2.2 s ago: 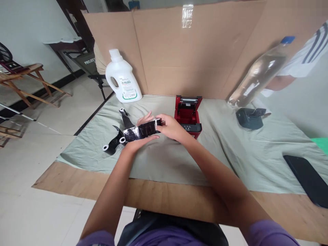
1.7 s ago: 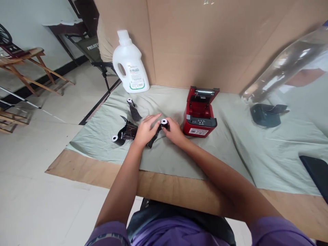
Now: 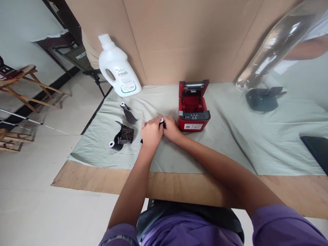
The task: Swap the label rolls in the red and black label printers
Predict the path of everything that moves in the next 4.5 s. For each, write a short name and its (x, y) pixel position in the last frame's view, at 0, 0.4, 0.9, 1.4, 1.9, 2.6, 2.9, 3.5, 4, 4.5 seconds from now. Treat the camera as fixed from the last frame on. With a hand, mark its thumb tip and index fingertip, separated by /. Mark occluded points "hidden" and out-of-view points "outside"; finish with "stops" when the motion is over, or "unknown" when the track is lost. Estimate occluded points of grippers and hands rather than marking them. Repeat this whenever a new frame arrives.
black label roll: (161, 124) (153, 120) (195, 109) (192, 110) (199, 112) hidden hidden hidden hidden hidden
black label roll: (127, 111) (127, 111) (127, 111) (127, 111) (127, 111) (127, 111) (127, 111) (127, 111) (130, 116) (126, 121)
left hand: (161, 125)/(164, 117) (151, 115)/(146, 110) (171, 125)/(170, 116) (187, 124)/(186, 110) (195, 113)/(197, 114) (180, 111)/(180, 98) (182, 110)/(182, 98) (182, 109)/(181, 99) (138, 102)/(135, 99) (123, 114)/(122, 114)
right hand: (162, 125)/(158, 122) (157, 120)/(154, 114) (197, 104)/(195, 102) (196, 110)/(192, 106) (207, 81)/(205, 84) (207, 108)/(204, 98) (206, 108)/(204, 99) (207, 107)/(202, 102) (210, 108)/(203, 104) (210, 108)/(204, 104)

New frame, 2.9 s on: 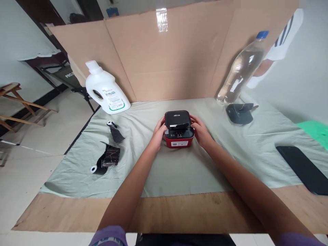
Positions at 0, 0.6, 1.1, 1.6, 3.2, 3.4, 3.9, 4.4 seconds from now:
red label printer: (178, 129) (179, 131) (179, 130) (179, 130) (116, 115) stops
black label printer: (239, 114) (239, 114) (239, 114) (239, 114) (239, 114) (239, 114) (240, 112) (199, 119)
black label roll: (114, 131) (114, 131) (116, 135) (112, 141) stops
left hand: (167, 128)/(167, 115) (168, 127)/(166, 116) (125, 121)/(122, 118) (109, 134)/(108, 134) unknown
right hand: (189, 125)/(187, 116) (190, 124)/(186, 118) (193, 125)/(187, 120) (192, 125)/(188, 120) (124, 126)/(126, 113) (154, 127)/(153, 120) (235, 119)/(259, 109) (193, 128)/(207, 119)

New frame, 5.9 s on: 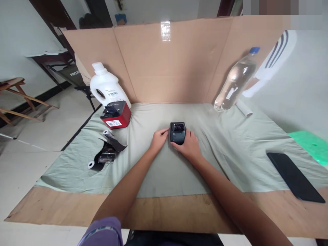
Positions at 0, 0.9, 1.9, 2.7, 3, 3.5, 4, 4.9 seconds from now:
black label roll: (95, 165) (95, 165) (95, 165) (95, 165) (95, 165) (95, 165) (95, 165) (81, 148)
black label roll: hidden hidden hidden (177, 124) (177, 125) (177, 125) (131, 139) (130, 147)
left hand: (167, 131)/(170, 128) (166, 137)/(169, 130) (166, 134)/(169, 124) (170, 124)/(175, 124) (178, 125)/(182, 124) (176, 129)/(179, 126) (130, 140)/(126, 137) (91, 144)/(84, 143)

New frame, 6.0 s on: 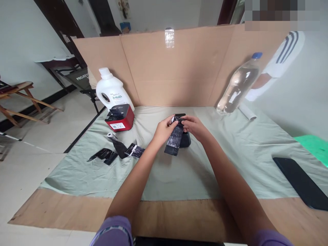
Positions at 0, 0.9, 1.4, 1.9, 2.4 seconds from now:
black label printer: (184, 137) (184, 137) (184, 137) (179, 133) (178, 136)
black label roll: (176, 128) (182, 131) (182, 135) (182, 137) hidden
right hand: (180, 122)/(180, 120) (185, 127)/(181, 122) (183, 128)/(181, 123) (184, 122)/(186, 117) (185, 128)/(183, 125)

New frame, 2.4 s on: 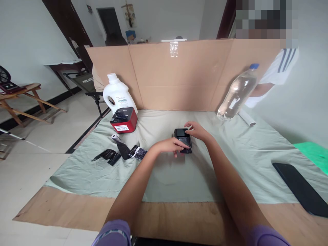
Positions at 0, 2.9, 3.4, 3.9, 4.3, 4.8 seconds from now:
red label printer: (124, 120) (124, 120) (124, 120) (130, 121) (183, 132) (183, 138)
black label printer: (182, 139) (243, 129) stops
left hand: (183, 149)/(189, 148) (185, 132)/(184, 128) (110, 118)/(111, 117) (124, 121)/(126, 115) (176, 136)/(172, 125) (181, 147)/(172, 131)
right hand: (187, 132)/(184, 129) (234, 136)/(249, 131) (149, 140)/(150, 127) (133, 132)/(138, 116) (180, 147)/(188, 130) (183, 153)/(193, 134)

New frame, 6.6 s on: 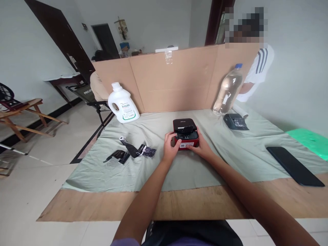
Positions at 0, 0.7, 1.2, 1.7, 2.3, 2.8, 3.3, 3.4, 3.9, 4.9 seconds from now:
red label printer: (186, 134) (185, 131) (183, 130) (182, 128) (182, 129) (182, 129) (181, 130) (183, 129) (184, 127) (185, 130)
black label roll: hidden (187, 131) (182, 131) (136, 125) (135, 132) stops
black label roll: (145, 150) (145, 150) (145, 150) (145, 150) (145, 150) (142, 149) (139, 150) (143, 149) (152, 132) (186, 130)
left hand: (179, 139)/(177, 136) (179, 139)/(177, 134) (181, 140)/(177, 133) (180, 140)/(178, 133) (181, 139)/(179, 132) (181, 139)/(179, 132) (179, 138)/(178, 132) (180, 138)/(179, 132) (180, 140)/(177, 134) (181, 130)/(182, 132)
right hand: (186, 146)/(196, 126) (186, 129)/(183, 131) (184, 125)/(182, 120) (138, 127)/(139, 125) (139, 142)/(134, 144) (143, 147)/(137, 144) (135, 152)/(135, 146) (144, 147)/(142, 145) (158, 132)/(155, 128) (192, 113)/(192, 112)

